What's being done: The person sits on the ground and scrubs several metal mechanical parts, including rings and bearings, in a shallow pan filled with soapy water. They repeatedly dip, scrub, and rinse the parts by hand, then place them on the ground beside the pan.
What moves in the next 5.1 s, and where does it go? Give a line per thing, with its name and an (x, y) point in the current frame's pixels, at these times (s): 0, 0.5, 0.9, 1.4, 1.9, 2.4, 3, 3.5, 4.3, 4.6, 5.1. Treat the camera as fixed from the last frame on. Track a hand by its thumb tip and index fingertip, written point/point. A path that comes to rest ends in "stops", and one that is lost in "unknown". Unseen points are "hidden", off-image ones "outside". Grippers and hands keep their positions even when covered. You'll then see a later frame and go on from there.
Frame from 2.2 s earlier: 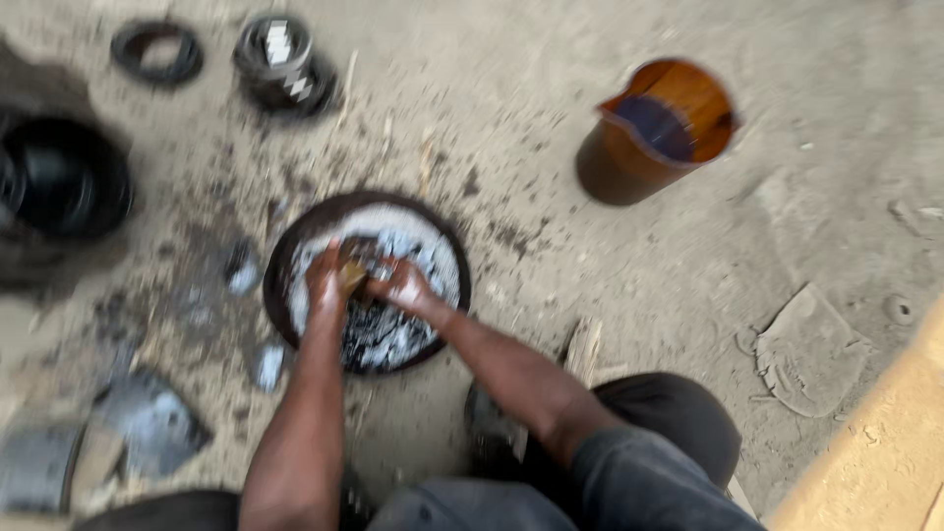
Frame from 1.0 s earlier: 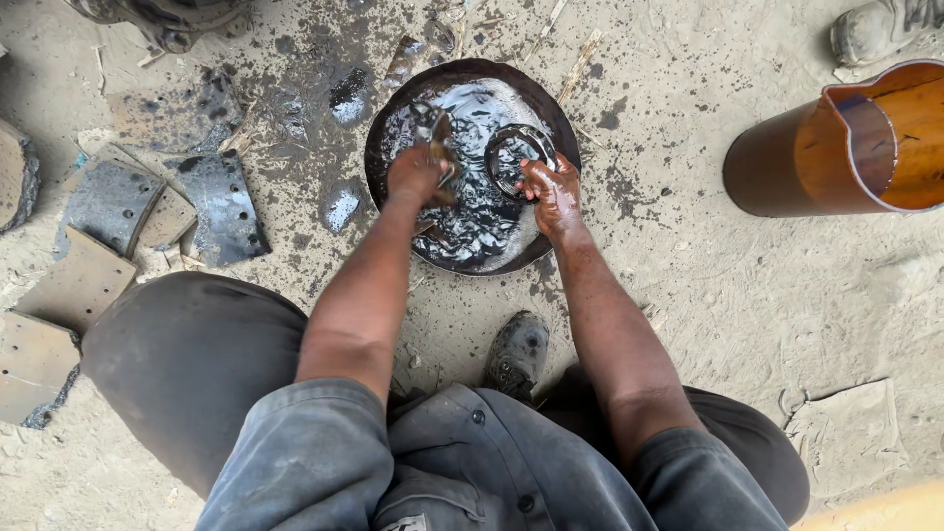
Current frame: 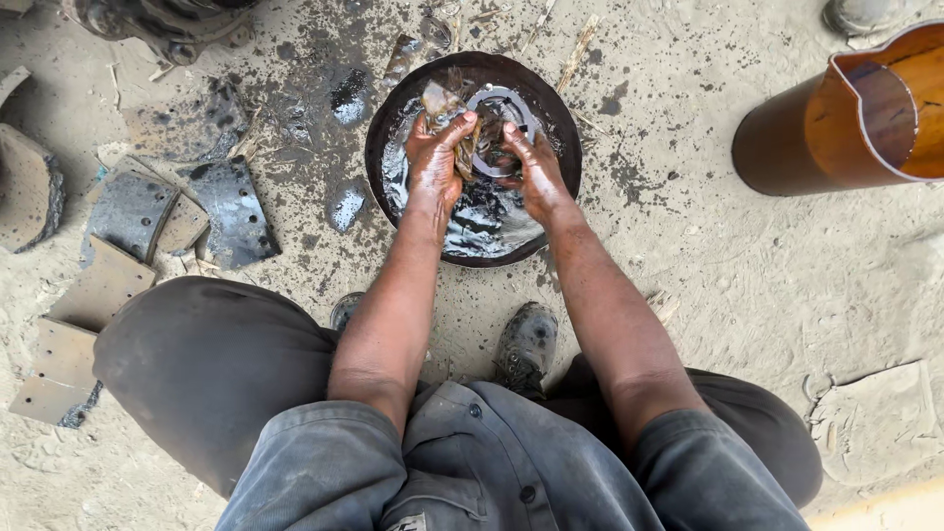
thin steel ring: (500, 128) (522, 148) (540, 155) (540, 154) (536, 152) (510, 142) (525, 144) (528, 143) (522, 154) (537, 152) (508, 154)
wet brown rag: (459, 133) (502, 132) (508, 143) (503, 143) (507, 150) (501, 168) (499, 103) (461, 178) (453, 175) (513, 147) (497, 160)
left hand: (475, 120)/(458, 100) (511, 149)/(506, 126) (544, 169)/(548, 160) (532, 149)/(522, 118) (520, 186)/(529, 166) (499, 130)/(489, 125) (502, 132)/(503, 101) (459, 170)/(470, 149) (450, 156)/(447, 144) (540, 158)/(531, 143) (513, 146)/(500, 140)
right hand: (516, 128)/(527, 127) (553, 115)/(508, 122) (563, 118)/(526, 122) (565, 112)/(521, 117) (548, 99)/(526, 121) (522, 125)/(494, 129) (569, 114)/(521, 111) (563, 120)/(526, 113) (564, 129)/(519, 128) (562, 122)/(508, 132) (533, 123)/(511, 136)

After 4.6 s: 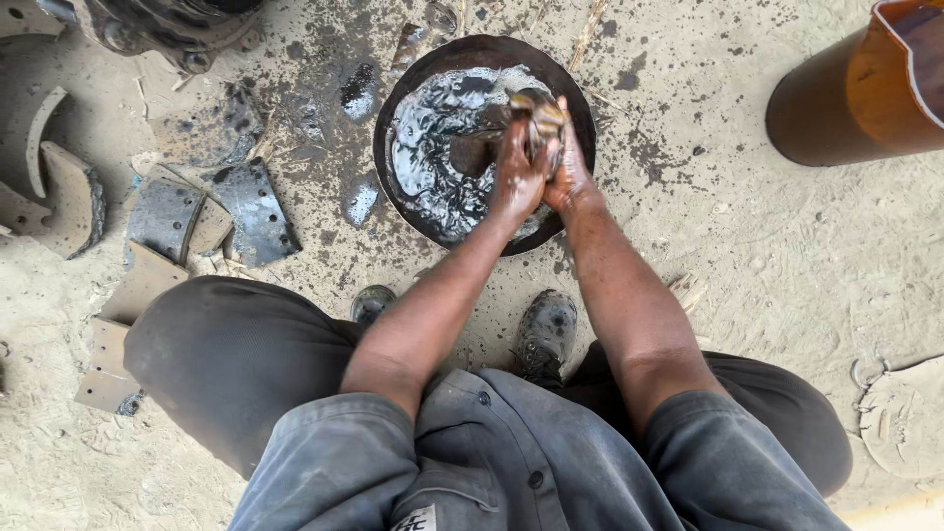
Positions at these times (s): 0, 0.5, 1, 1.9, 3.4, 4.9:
thin steel ring: (544, 133) (514, 137) (505, 142) (516, 109) (452, 137) (420, 152)
wet brown rag: (519, 130) (504, 144) (490, 146) (425, 149) (464, 169) (549, 188)
left hand: (548, 139)/(538, 124) (520, 129)/(507, 123) (479, 109)/(482, 108) (438, 163)/(421, 150) (466, 108)/(413, 84) (425, 117)/(398, 119)
right hand: (567, 99)/(514, 114) (535, 102)/(519, 118) (528, 117)/(513, 122) (524, 111)/(546, 101) (449, 178)/(465, 142) (469, 209)/(463, 171)

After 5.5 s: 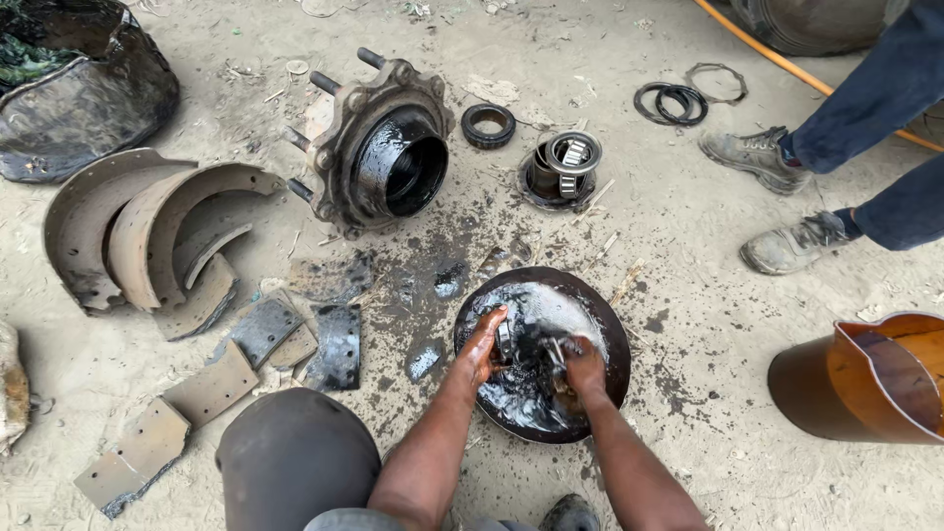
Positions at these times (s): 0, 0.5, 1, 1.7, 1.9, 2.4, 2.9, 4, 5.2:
thin steel ring: (501, 339) (543, 342) (545, 342) (506, 343) (504, 342) (525, 355) (510, 342) (532, 348) (530, 286)
wet brown rag: (562, 369) (541, 358) (555, 345) (550, 390) (560, 384) (540, 364) (571, 385) (541, 370) (527, 376)
left hand: (505, 307)/(500, 315) (546, 321)/(546, 325) (554, 310)/(559, 324) (513, 312)/(507, 318) (504, 309)/(503, 321) (532, 321)/(544, 341) (514, 307)/(510, 317) (540, 332)/(527, 320) (552, 303)/(517, 268)
right hand: (560, 344)/(571, 337) (560, 333)/(553, 334) (565, 326)/(560, 325) (524, 399)/(537, 368) (551, 354)/(563, 351) (535, 347)/(544, 322) (557, 369)/(569, 343) (555, 337)/(544, 343) (522, 361)/(534, 336)

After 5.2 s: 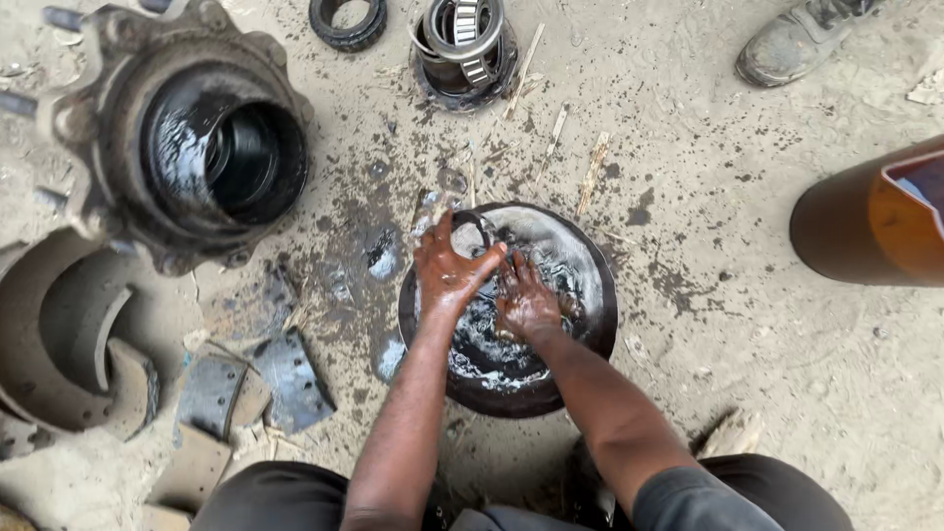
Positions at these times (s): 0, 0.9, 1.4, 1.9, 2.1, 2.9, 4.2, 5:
thin steel ring: (468, 239) (469, 44) (468, 51) (457, 67) (457, 67) hidden hidden hidden
wet brown rag: (512, 319) (500, 354) (495, 366) (494, 375) (495, 383) (502, 389) (547, 366) (575, 376)
greasy tapered roller bearing: (348, 16) (348, 16) (348, 16) (348, 16) (348, 16) (375, 100) (438, 388) (476, 365)
left hand: (504, 252)/(445, 214) (493, 45)/(460, 1) (496, 63)/(467, 17) (398, 61)/(367, 45) (371, 92)/(351, 65) (400, 138)/(382, 134) (468, 305)/(485, 317) (525, 368)/(529, 362)
right hand: (501, 306)/(507, 266) (490, 345)/(497, 311) (493, 359)/(495, 320) (496, 364)/(505, 326) (501, 368)/(501, 328) (495, 374)/(504, 334) (523, 374)/(534, 335) (567, 384)/(590, 357)

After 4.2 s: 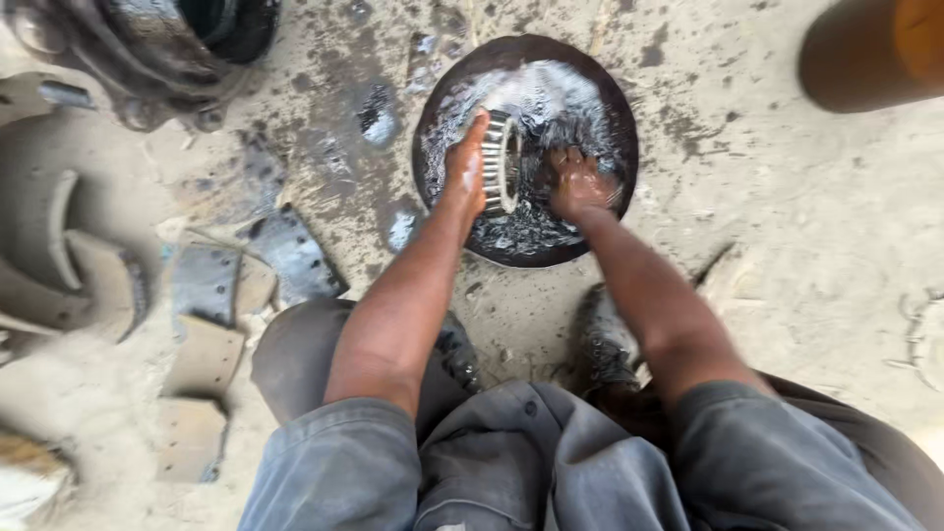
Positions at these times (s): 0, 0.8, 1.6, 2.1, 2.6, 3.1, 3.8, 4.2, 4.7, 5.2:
wet brown rag: (566, 184) (592, 193) (560, 181) (530, 129) (516, 128) (462, 130) (482, 118) (504, 133) (458, 153) (509, 139)
greasy tapered roller bearing: (499, 162) (510, 168) (525, 140) (547, 157) (547, 157) (547, 157) (547, 157) (507, 156) (503, 143) (502, 126)
left hand: (490, 116)/(506, 134) (542, 192)/(545, 187) (526, 203)/(525, 159) (506, 115)/(495, 104) (470, 120)/(466, 114) (451, 75)/(445, 68) (446, 128)/(421, 114) (462, 141)/(454, 108) (465, 139)/(455, 93) (461, 146)/(437, 140)
right hand: (544, 194)/(551, 156) (585, 201)/(607, 172) (550, 189)/(575, 166) (527, 158)/(553, 111) (530, 129)/(521, 110) (486, 161)/(483, 149) (528, 81)/(533, 57) (524, 123)/(533, 91) (515, 145)/(506, 103) (543, 114)/(540, 89)

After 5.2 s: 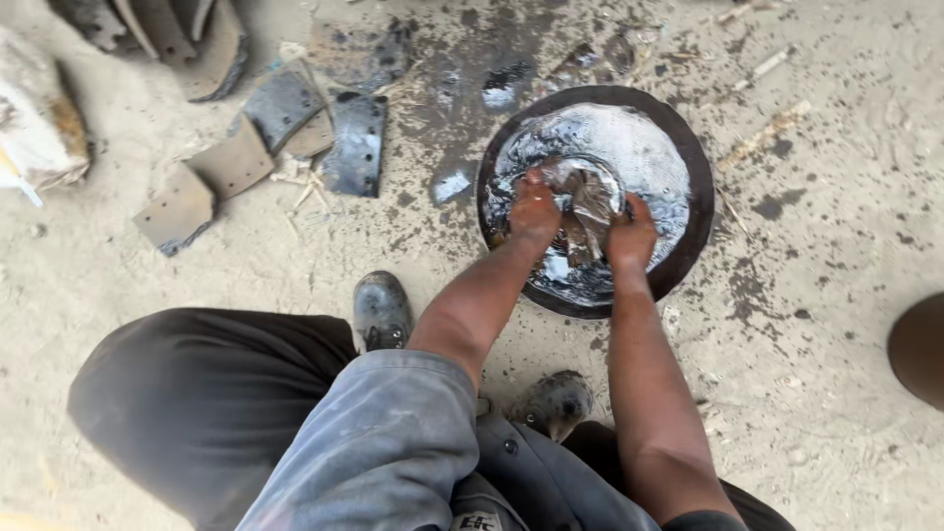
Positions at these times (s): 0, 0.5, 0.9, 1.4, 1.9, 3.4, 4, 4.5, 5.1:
wet brown rag: (581, 211) (562, 225) (579, 208) (543, 193) (531, 251) (619, 234) (548, 275) (545, 272) (637, 270)
greasy tapered roller bearing: (584, 195) (586, 208) (589, 214) (610, 225) (620, 229) (669, 252) (665, 250) (619, 208) (609, 189)
left hand: (542, 186)/(529, 168) (569, 190)/(579, 172) (572, 185)/(575, 169) (523, 193)/(524, 150) (540, 235)/(559, 190) (659, 203)/(653, 191) (576, 259)/(588, 218) (592, 199)/(568, 168) (610, 188)/(593, 156)
right hand: (622, 215)/(634, 195) (587, 232)/(609, 204) (586, 230)/(603, 204) (630, 215)/(639, 218) (675, 215)/(636, 207) (689, 230)/(643, 217) (685, 238)/(639, 208) (551, 258)/(554, 246) (669, 251)/(664, 247)

